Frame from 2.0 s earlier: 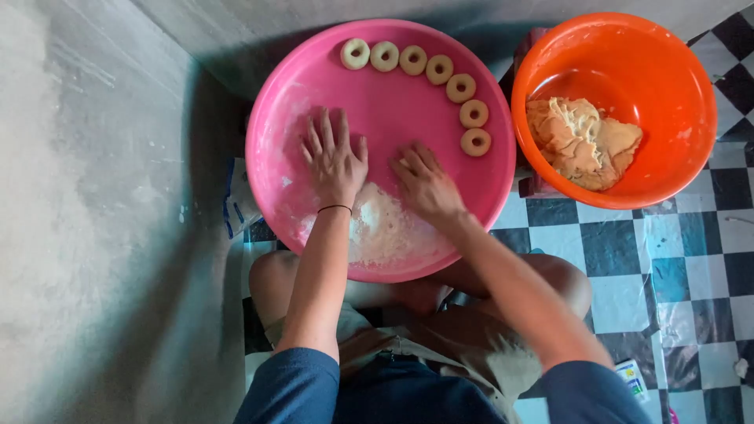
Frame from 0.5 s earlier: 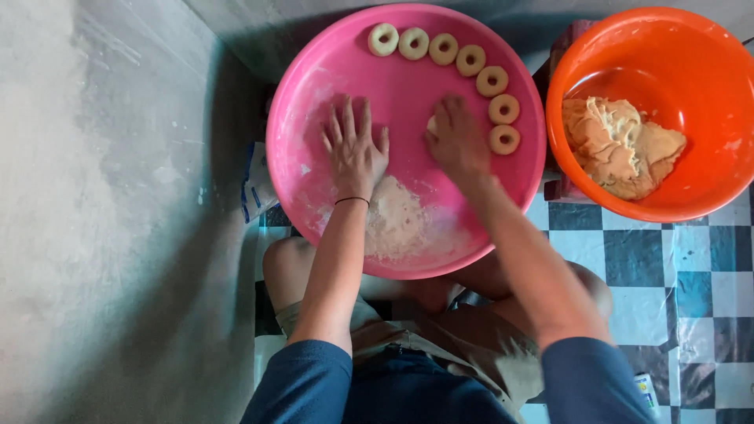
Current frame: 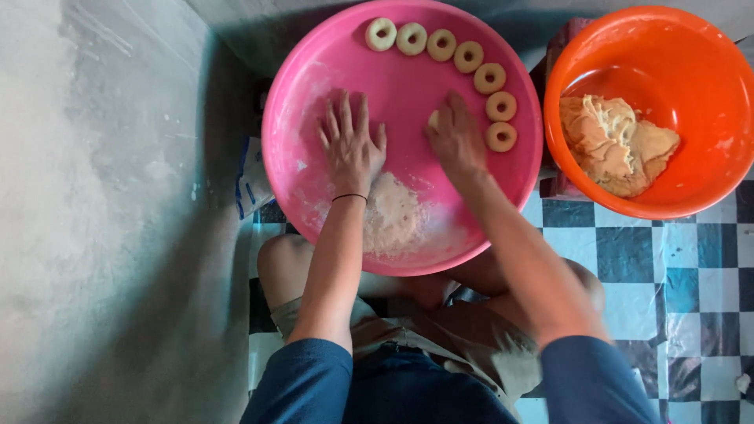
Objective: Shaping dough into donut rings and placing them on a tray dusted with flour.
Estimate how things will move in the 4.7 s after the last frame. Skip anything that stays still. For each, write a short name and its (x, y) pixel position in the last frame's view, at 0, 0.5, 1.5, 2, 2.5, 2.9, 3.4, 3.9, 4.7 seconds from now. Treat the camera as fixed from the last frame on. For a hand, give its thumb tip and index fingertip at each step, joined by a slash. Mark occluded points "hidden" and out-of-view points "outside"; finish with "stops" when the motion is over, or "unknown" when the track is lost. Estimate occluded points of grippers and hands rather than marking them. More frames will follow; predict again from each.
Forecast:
small dough ball: (438, 121) (432, 126) (440, 132) (437, 141) (437, 143) (425, 139) (422, 142) (419, 144) (433, 113)
right hand: (425, 122)/(441, 104) (420, 131)/(433, 107) (427, 127)/(441, 113) (430, 138)/(439, 127) (431, 147)/(434, 127) (423, 157)/(406, 133) (421, 164)/(400, 140) (419, 153)/(409, 139) (418, 109)/(431, 99)

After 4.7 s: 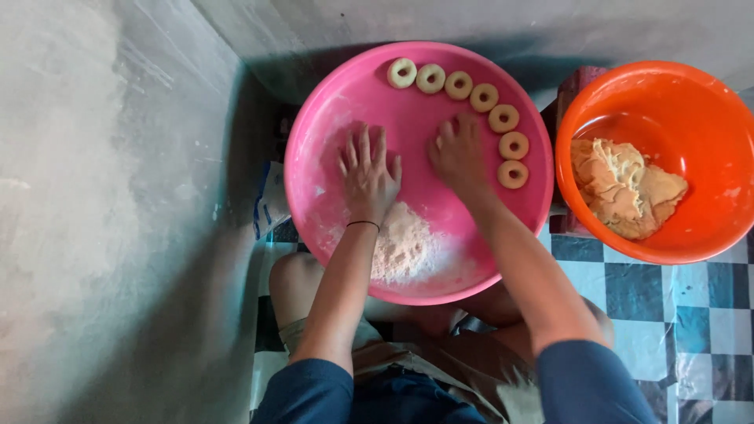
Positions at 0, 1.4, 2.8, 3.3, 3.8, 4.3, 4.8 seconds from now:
right hand: (430, 139)/(443, 130) (414, 186)/(405, 166) (417, 135)/(424, 127) (422, 128)/(427, 116) (423, 128)/(432, 116) (425, 134)/(432, 123) (426, 143)/(431, 129)

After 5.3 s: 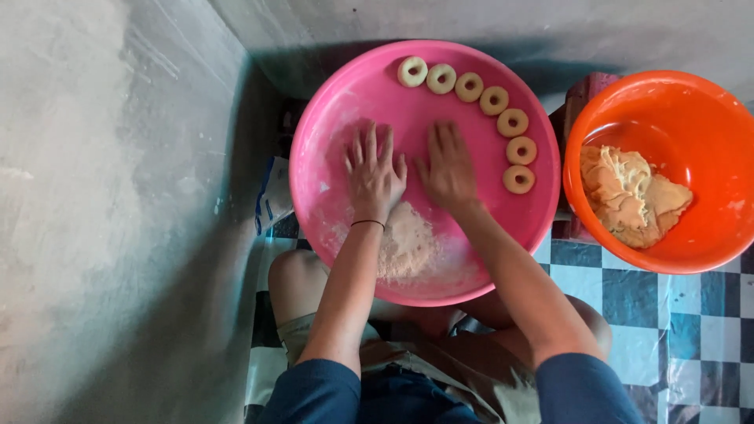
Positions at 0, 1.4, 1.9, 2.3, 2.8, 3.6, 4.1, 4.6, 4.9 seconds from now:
small dough ball: hidden (476, 275) (465, 290) (404, 264) (427, 373) (466, 309) (478, 284) (453, 271) (444, 267)
left hand: (402, 156)/(390, 130) (461, 242)/(495, 219) (449, 252)/(494, 235) (372, 227)/(414, 213) (385, 327)/(436, 273) (446, 254)/(489, 222) (471, 239)/(487, 183) (426, 212)/(484, 185) (420, 211)/(463, 192)
right hand: (415, 157)/(430, 127) (491, 308)/(512, 274) (474, 367)/(493, 338) (470, 349)/(452, 331) (398, 387)/(433, 345) (445, 337)/(492, 283) (454, 303)/(508, 237) (434, 293)/(459, 234) (427, 304)/(447, 243)

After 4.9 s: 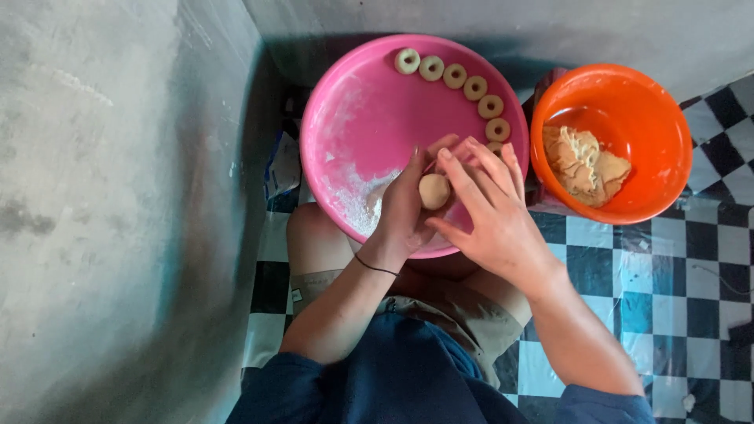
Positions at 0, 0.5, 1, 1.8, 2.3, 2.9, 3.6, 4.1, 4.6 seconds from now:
small dough ball: (435, 191) (441, 192) (449, 183) (430, 191) (440, 213) (434, 192) (429, 191) (425, 190) (428, 204)
left hand: (415, 152)/(449, 139) (423, 142)/(464, 129) (430, 146)/(460, 127) (407, 139)/(454, 116) (445, 145)/(508, 154) (411, 142)/(448, 118) (433, 145)/(469, 144) (417, 131)/(465, 105) (414, 139)/(464, 121)
right hand: (422, 217)/(439, 152) (423, 213)/(453, 146) (443, 189)/(457, 144) (418, 231)/(455, 170) (417, 252)/(423, 197) (470, 281)/(478, 202) (435, 251)/(435, 190) (428, 238)/(426, 169) (415, 224)/(415, 169)

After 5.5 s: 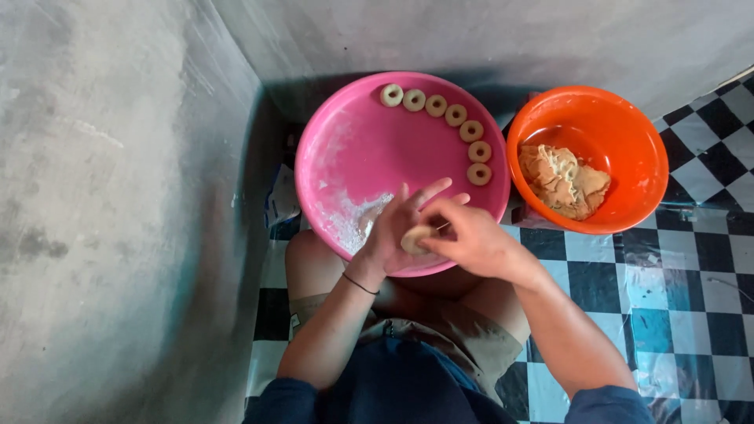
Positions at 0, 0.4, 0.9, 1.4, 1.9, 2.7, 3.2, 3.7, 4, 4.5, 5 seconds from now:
small dough ball: (418, 239) (412, 192) (416, 194) (412, 197) (401, 196) (410, 212) (418, 209) (433, 221) (425, 213) (400, 227) (423, 210)
left hand: (401, 185)/(438, 183) (385, 161)/(426, 156) (391, 161)/(429, 145) (393, 166)/(428, 156) (391, 168)/(412, 148) (392, 167)/(433, 140) (393, 168)/(433, 149) (405, 185)/(440, 159) (410, 176)/(445, 160) (368, 161)/(418, 130) (380, 174)/(426, 159)
right hand: (420, 242)/(420, 214) (424, 201)/(450, 150) (403, 217)/(416, 168) (400, 215)/(402, 175) (427, 195)/(427, 169) (404, 216)/(425, 164) (475, 177)/(467, 128) (474, 171)/(467, 151) (451, 171)/(432, 142) (392, 241)/(380, 181) (389, 216)/(402, 156)

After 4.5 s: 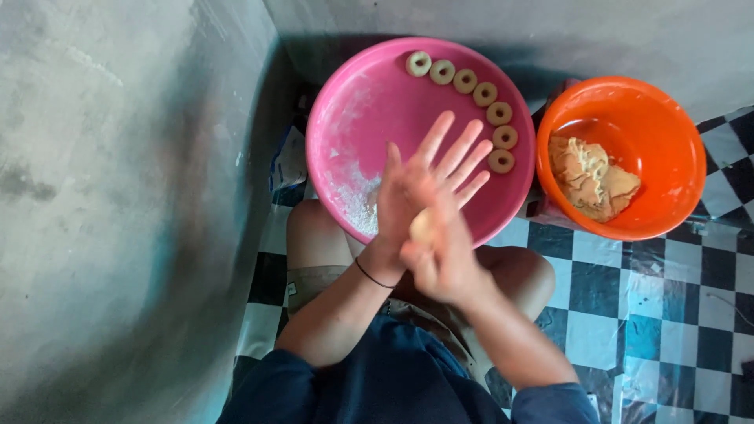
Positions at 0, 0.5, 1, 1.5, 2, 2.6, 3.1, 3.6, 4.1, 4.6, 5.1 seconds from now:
small dough ball: (424, 227) (448, 211) (413, 230) (459, 229) (430, 225) (426, 216) (432, 211) (429, 204) (435, 197) (425, 202) (432, 205)
left hand: (395, 150)/(453, 123) (404, 165)/(456, 155) (381, 151)/(446, 133) (421, 172)/(478, 160) (389, 156)/(443, 137) (377, 152)/(434, 129) (390, 145)/(450, 134) (387, 147)/(447, 129) (396, 143)/(450, 134) (398, 147)/(453, 127) (401, 150)/(459, 131)
right hand: (419, 244)/(413, 176) (415, 215)/(436, 150) (386, 235)/(398, 216) (432, 235)/(449, 191) (401, 243)/(422, 191) (400, 235)/(443, 173) (407, 221)/(461, 162) (403, 214)/(463, 153) (416, 216)/(441, 167) (400, 220)/(433, 173) (410, 216)/(443, 171)

